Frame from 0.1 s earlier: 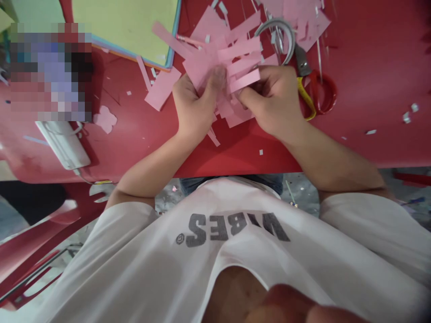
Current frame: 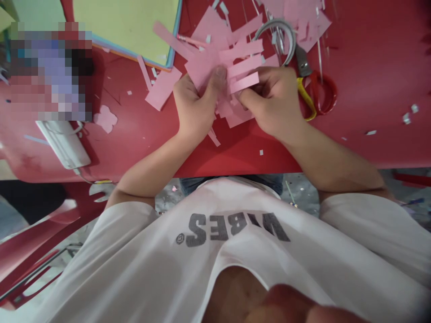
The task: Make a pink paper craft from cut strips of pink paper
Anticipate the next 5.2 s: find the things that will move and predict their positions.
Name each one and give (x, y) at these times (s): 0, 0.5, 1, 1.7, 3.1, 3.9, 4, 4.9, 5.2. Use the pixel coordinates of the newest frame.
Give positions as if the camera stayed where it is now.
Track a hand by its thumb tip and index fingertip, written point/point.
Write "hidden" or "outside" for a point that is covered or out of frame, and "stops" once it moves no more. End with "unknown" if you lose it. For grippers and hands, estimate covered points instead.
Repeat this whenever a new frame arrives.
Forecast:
fringed pink paper craft: (219, 61) (220, 66) (219, 65) (221, 64) (226, 70) (228, 75) (229, 75) (215, 62) (226, 70)
left hand: (221, 65)/(220, 84) (225, 70)/(224, 75) (224, 69)/(223, 88) (227, 63)/(220, 94) (226, 82)/(229, 84) (229, 83)/(235, 87) (229, 82)/(234, 86) unknown
right hand: (237, 92)/(246, 103) (240, 95)/(245, 107) (230, 93)/(243, 105) (228, 96)/(240, 105) (237, 95)/(248, 112) (244, 99)/(250, 104) (245, 98)/(252, 103) (238, 90)/(238, 89) (239, 84)/(239, 87)

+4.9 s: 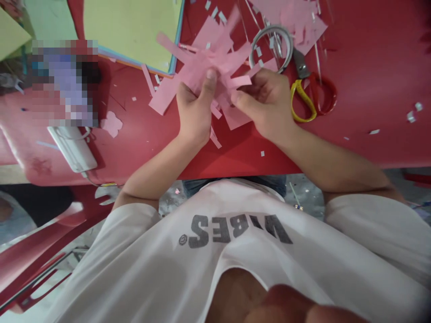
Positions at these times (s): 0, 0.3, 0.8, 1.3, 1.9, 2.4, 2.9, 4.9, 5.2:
fringed pink paper craft: (215, 70) (226, 77) (234, 78) (236, 76) (237, 73) (237, 68) (236, 77) hidden (231, 70)
right hand: (238, 95)/(238, 94) (239, 89)/(239, 92) (245, 88)/(249, 96) (245, 75)/(251, 85) (257, 61)/(261, 84) (256, 59)/(259, 83) (243, 78)/(258, 81) (212, 221)/(204, 218) (199, 235)/(201, 235)

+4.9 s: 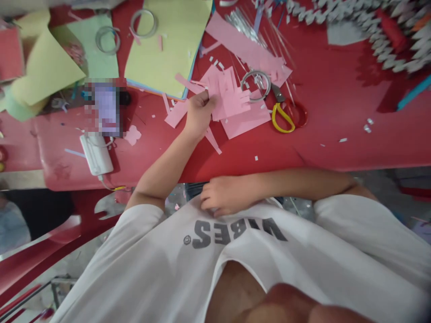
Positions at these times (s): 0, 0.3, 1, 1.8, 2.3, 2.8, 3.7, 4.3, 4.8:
fringed pink paper craft: hidden (227, 95) (210, 89) (225, 101) (226, 102) (228, 102) (230, 103) stops
right hand: (213, 214)/(206, 212) (201, 233)/(203, 235) (225, 106)/(234, 87) (237, 111)/(233, 100) (235, 113)/(231, 105) (235, 107)/(234, 107) (239, 104)/(235, 107) (235, 102)/(237, 111) (237, 100)/(239, 111)

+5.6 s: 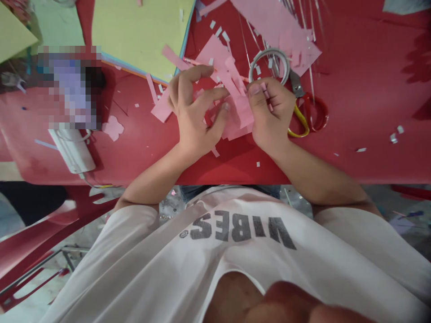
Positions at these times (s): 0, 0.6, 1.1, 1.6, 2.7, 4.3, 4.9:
fringed pink paper craft: (236, 97) (234, 99) (231, 100) (229, 99) (231, 90) (228, 93) (230, 86)
left hand: (231, 116)/(221, 100) (236, 111)/(224, 108) (231, 113)/(218, 109) (231, 107)/(218, 83) (216, 84)/(216, 105) (228, 103)/(230, 101) (227, 95)/(225, 92)
right hand: (256, 85)/(246, 102) (252, 92)/(241, 104) (245, 98)/(236, 106) (229, 113)/(234, 109) (251, 84)/(253, 86) (239, 104)/(232, 90) (245, 92)/(277, 34)

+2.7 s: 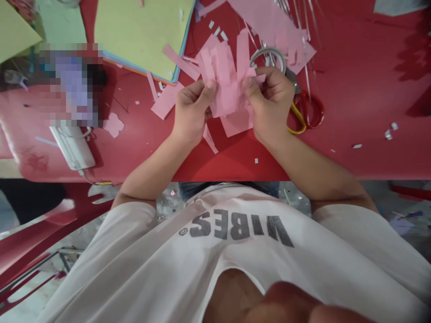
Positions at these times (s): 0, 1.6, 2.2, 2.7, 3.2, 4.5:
fringed pink paper craft: (229, 85) (225, 88) (228, 82) (229, 84) (228, 84) (176, 48)
narrow pink paper strip: (210, 140) (210, 140) (210, 140) (210, 140) (210, 140) (202, 135)
left hand: (214, 78)/(214, 100) (226, 98)/(227, 97) (225, 90)/(223, 88) (229, 89)/(224, 93) (227, 87)/(216, 104) (166, 56)/(173, 61)
right hand: (248, 79)/(249, 81) (237, 99)/(230, 85) (242, 87)/(272, 31) (237, 90)/(241, 84) (241, 86)/(241, 92) (209, 151)/(206, 145)

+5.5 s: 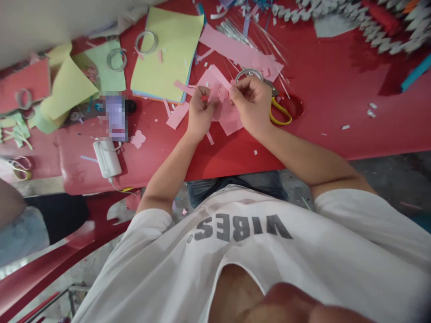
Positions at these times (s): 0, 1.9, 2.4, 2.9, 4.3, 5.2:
fringed pink paper craft: (221, 97) (231, 105) (234, 110) (223, 104) (226, 102) (225, 100)
left hand: (219, 97)/(210, 98) (225, 105)/(218, 96) (227, 110)/(223, 99) (216, 101)/(210, 94) (221, 105)/(217, 102) unknown
right hand: (233, 88)/(231, 89) (244, 81)/(242, 80) (244, 87)/(239, 85) (235, 90)/(236, 94) (224, 101)/(224, 89) (230, 106)/(224, 78)

